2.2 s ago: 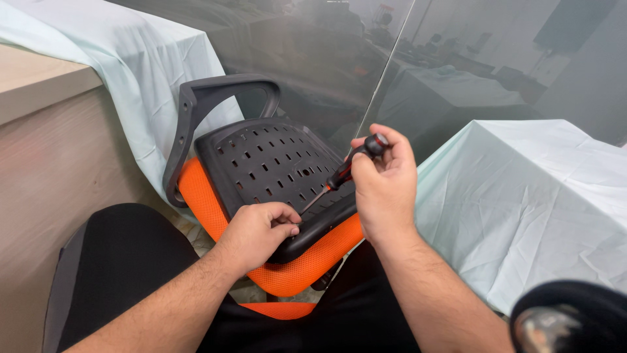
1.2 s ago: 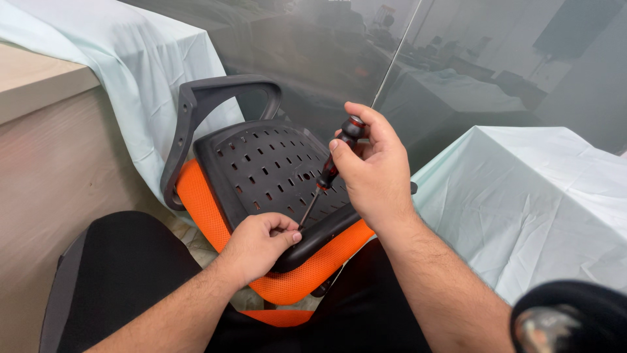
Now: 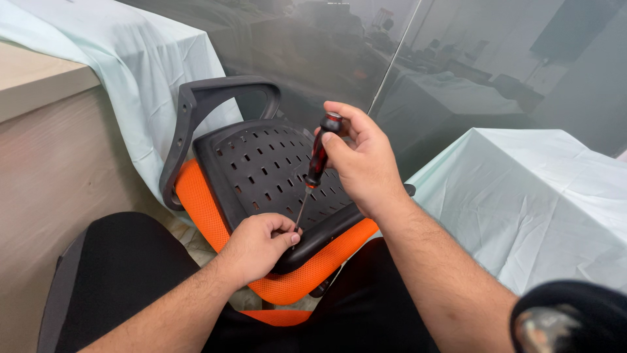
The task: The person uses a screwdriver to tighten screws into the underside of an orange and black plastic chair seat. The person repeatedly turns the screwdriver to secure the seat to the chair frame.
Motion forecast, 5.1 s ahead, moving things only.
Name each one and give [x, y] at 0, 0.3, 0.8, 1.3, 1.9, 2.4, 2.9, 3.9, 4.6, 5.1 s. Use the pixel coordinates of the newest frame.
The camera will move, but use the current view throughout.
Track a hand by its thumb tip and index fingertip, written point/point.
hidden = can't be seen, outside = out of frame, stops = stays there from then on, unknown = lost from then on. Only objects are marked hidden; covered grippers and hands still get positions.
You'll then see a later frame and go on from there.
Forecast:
left hand: [299, 237]/[298, 235] [297, 244]/[290, 242] [298, 241]/[294, 239] [324, 203]/[315, 184] [326, 178]/[331, 177] [328, 187]/[322, 180] [323, 174]/[333, 179] [323, 170]/[333, 168] [324, 167]/[334, 170] [328, 174]/[323, 171]
right hand: [327, 138]/[325, 108] [331, 138]/[323, 107] [322, 140]/[324, 105] [322, 144]/[325, 113] [348, 134]/[338, 117] [332, 140]/[332, 115] [336, 145]/[329, 124] [347, 136]/[336, 112] [345, 132]/[334, 115] [337, 130]/[337, 113]

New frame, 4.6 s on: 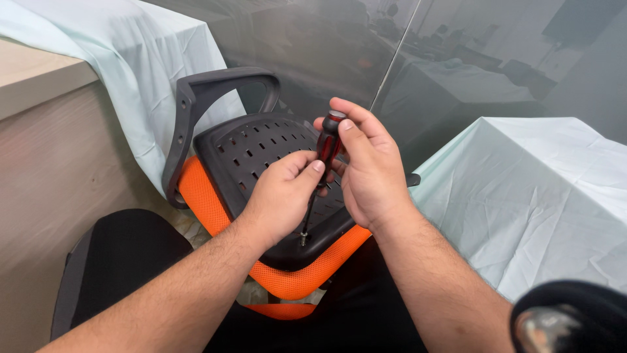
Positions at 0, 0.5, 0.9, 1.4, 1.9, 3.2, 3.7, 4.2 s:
left hand: [325, 161]/[336, 165] [330, 168]/[325, 165] [321, 169]/[330, 168] [320, 165]/[331, 167] [323, 173]/[323, 169] [329, 172]/[327, 168] [320, 166]/[330, 168] [331, 178]/[326, 170]
right hand: [346, 125]/[335, 108] [338, 123]/[339, 105] [348, 132]/[337, 111] [340, 133]/[335, 111] [342, 129]/[342, 113] [334, 126]/[336, 106] [344, 133]/[334, 113] [333, 130]/[330, 111]

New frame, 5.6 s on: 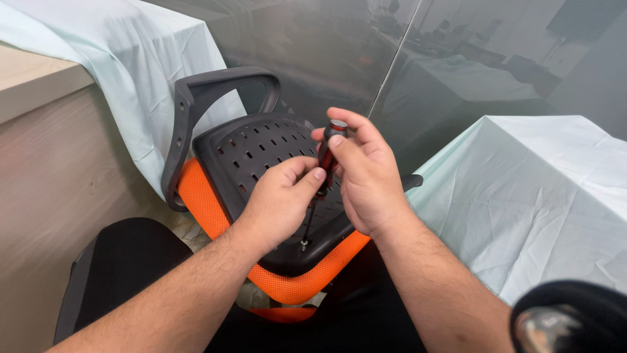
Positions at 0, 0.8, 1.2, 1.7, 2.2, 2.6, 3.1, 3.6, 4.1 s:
left hand: [322, 172]/[330, 173] [330, 179]/[320, 173] [324, 174]/[327, 173] [330, 183]/[317, 176] [330, 187]/[318, 175] [329, 188]/[319, 179] [327, 188]/[321, 176] [323, 182]/[323, 177] [326, 179]/[320, 173]
right hand: [336, 139]/[329, 116] [323, 143]/[325, 124] [331, 148]/[321, 130] [319, 149]/[322, 134] [327, 147]/[320, 138] [323, 148]/[324, 132] [329, 151]/[325, 129] [334, 146]/[332, 109] [327, 142]/[330, 114]

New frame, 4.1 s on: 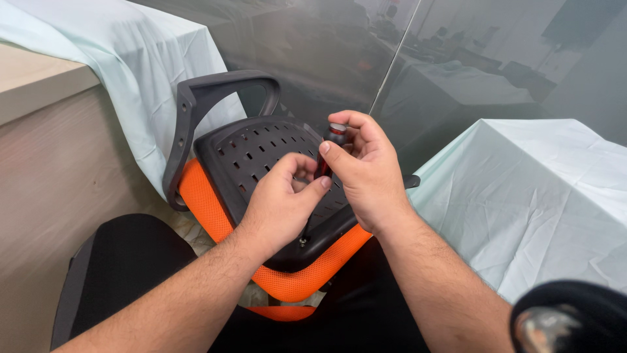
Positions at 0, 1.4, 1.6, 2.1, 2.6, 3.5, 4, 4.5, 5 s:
red and black screwdriver: [323, 170] [320, 173] [318, 171] [320, 173] [320, 173] [317, 174] [320, 181] [323, 183] [316, 184]
left hand: [325, 181]/[318, 175] [321, 179]/[326, 178] [320, 184]/[320, 178] [323, 186]/[315, 182] [325, 184]/[324, 175] [318, 178]/[328, 179] [320, 196]/[327, 195] [300, 249]/[301, 246] [301, 247]/[298, 247]
right hand: [325, 145]/[329, 117] [331, 154]/[323, 118] [328, 154]/[324, 120] [325, 152]/[324, 127] [328, 147]/[324, 129] [324, 151]/[315, 118] [319, 158]/[316, 126] [333, 165]/[321, 122] [315, 166]/[312, 127]

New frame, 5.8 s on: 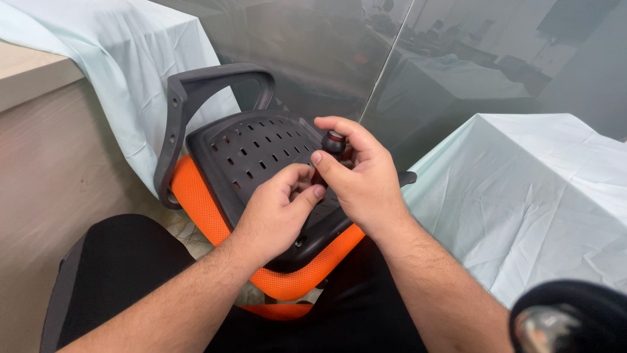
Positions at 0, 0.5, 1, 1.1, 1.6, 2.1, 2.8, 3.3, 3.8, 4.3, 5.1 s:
red and black screwdriver: [319, 179] [316, 176] [319, 177] [323, 180] [319, 179] [325, 186] [348, 165] [340, 174] [337, 174] [345, 179] [355, 192]
orange and black chair seat with armrests: [268, 178] [268, 178] [268, 178] [268, 178] [268, 178] [268, 177] [272, 185] [277, 188] [287, 183] stops
left hand: [321, 189]/[321, 181] [320, 185]/[328, 179] [318, 182]/[326, 180] [319, 184]/[333, 180] [314, 181]/[330, 183] [329, 253]/[317, 227] [299, 228]/[285, 195] [303, 206]/[295, 196] [305, 199]/[302, 188] [280, 193]/[285, 179] [326, 216]/[316, 202]
right hand: [315, 156]/[315, 125] [327, 152]/[322, 125] [325, 149]/[328, 122] [331, 155]/[325, 122] [323, 157]/[325, 132] [318, 157]/[346, 148] [358, 144]/[369, 116] [350, 171]/[355, 144] [353, 184]/[357, 163] [361, 188]/[366, 166] [366, 188]/[371, 169]

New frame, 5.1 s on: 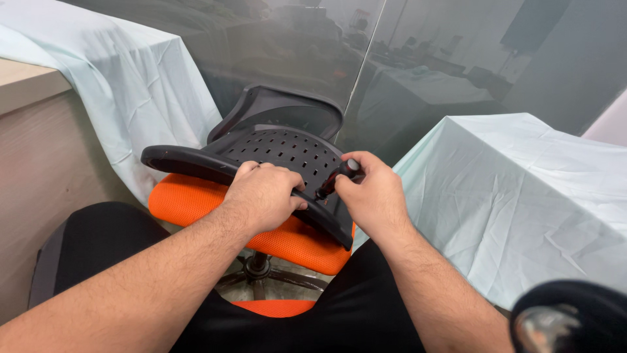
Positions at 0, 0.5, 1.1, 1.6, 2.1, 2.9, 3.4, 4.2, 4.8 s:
red and black screwdriver: [330, 183] [339, 187] [340, 196] [339, 193] [342, 192] [334, 192] stops
left hand: [305, 207]/[295, 196] [289, 197]/[267, 186] [279, 230]/[278, 237] [285, 248]/[287, 248] [293, 251]/[295, 245] [278, 232]/[285, 234] [277, 244]/[284, 242] [272, 255]/[279, 242] [278, 247]/[282, 244]
right hand: [339, 178]/[344, 162] [350, 180]/[352, 165] [350, 181]/[351, 172] [352, 179]/[350, 171] [353, 181]/[351, 172] [340, 188]/[339, 175] [339, 184]/[338, 171] [342, 175]/[335, 162] [342, 178]/[337, 166]

